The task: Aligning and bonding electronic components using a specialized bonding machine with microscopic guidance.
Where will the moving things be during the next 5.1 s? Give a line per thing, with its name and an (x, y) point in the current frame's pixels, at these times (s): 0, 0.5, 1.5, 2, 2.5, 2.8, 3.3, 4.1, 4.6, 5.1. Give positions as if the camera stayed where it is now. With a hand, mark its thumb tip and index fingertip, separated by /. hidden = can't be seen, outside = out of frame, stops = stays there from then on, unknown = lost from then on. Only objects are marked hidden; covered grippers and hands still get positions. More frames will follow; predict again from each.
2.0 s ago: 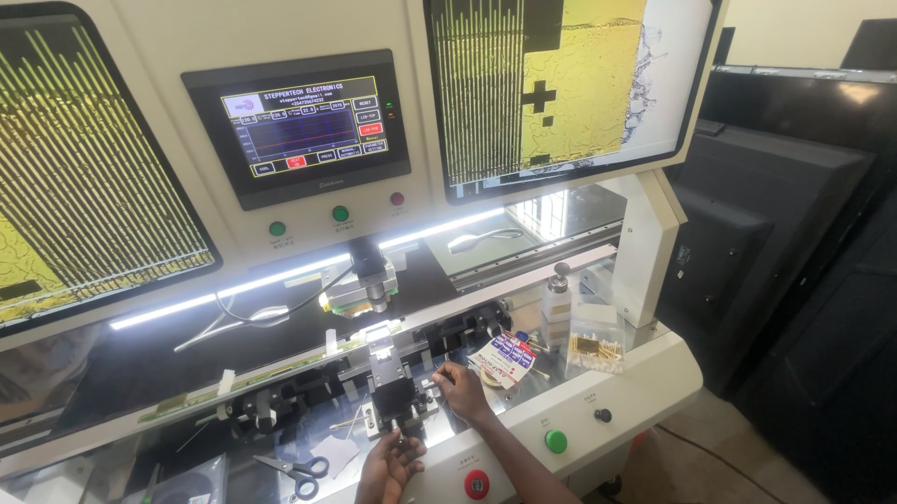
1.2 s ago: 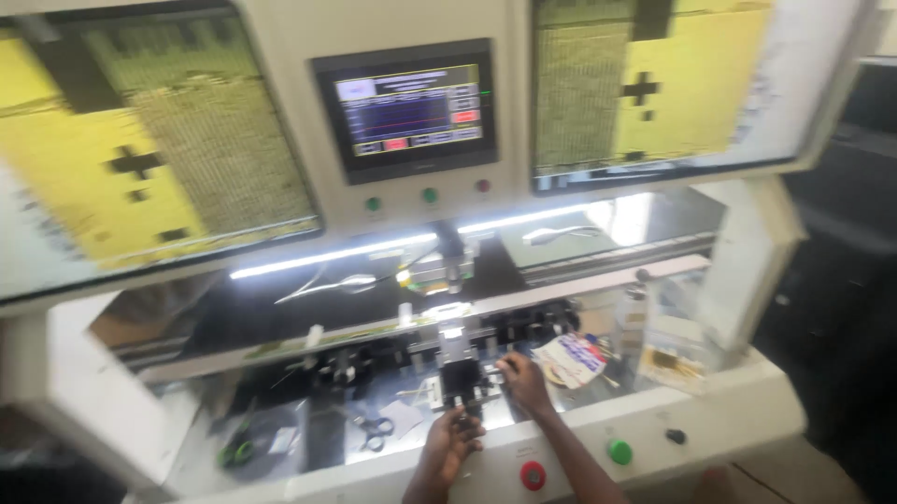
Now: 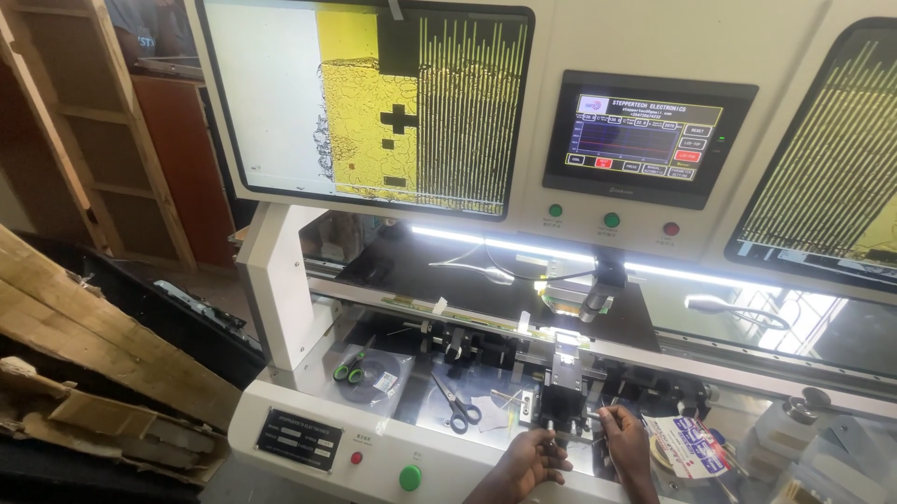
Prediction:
small silver micrometer screw: (598, 414) (601, 416) (608, 417) (608, 417) (608, 417) (616, 416) (606, 414) (603, 418) (602, 416) (612, 421)
right hand: (602, 409)/(594, 417) (605, 408)/(597, 416) (595, 241)/(607, 198) (596, 240)/(603, 187) (640, 402)/(630, 393) (626, 419)/(617, 412) (614, 413)/(603, 410) (610, 414)/(596, 417) (610, 412)/(597, 415) (618, 413)/(607, 418)

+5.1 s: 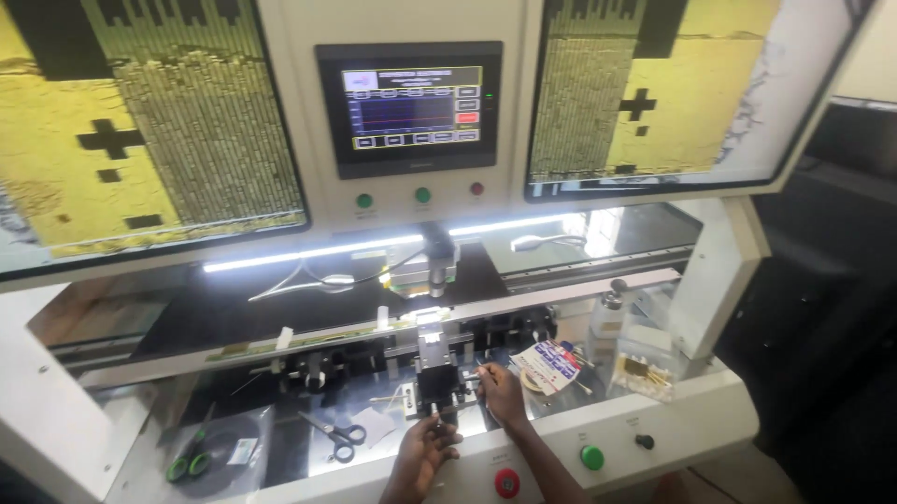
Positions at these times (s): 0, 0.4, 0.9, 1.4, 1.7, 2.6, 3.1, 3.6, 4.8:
left hand: (435, 415)/(446, 418) (436, 413)/(443, 418) (436, 413)/(443, 419) (436, 413)/(444, 419) (432, 417)/(444, 424) (410, 503)/(396, 503) outside/(397, 502) outside (415, 497)/(401, 500)
right hand: (479, 367)/(472, 376) (481, 366)/(476, 377) (481, 366)/(475, 375) (480, 367)/(472, 375) (479, 368)/(470, 373) (478, 367)/(471, 370) (485, 294)/(474, 298) (476, 254)/(468, 258) (473, 271)/(470, 263)

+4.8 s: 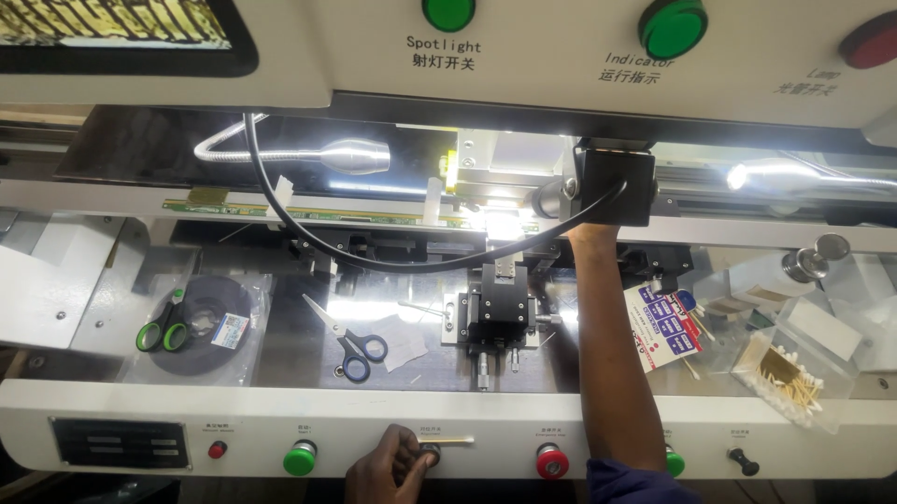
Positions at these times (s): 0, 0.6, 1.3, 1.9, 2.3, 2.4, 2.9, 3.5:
right hand: (608, 167)/(604, 144) (616, 164)/(604, 140) (621, 165)/(599, 140) (626, 165)/(596, 141) (628, 166)/(595, 142) stops

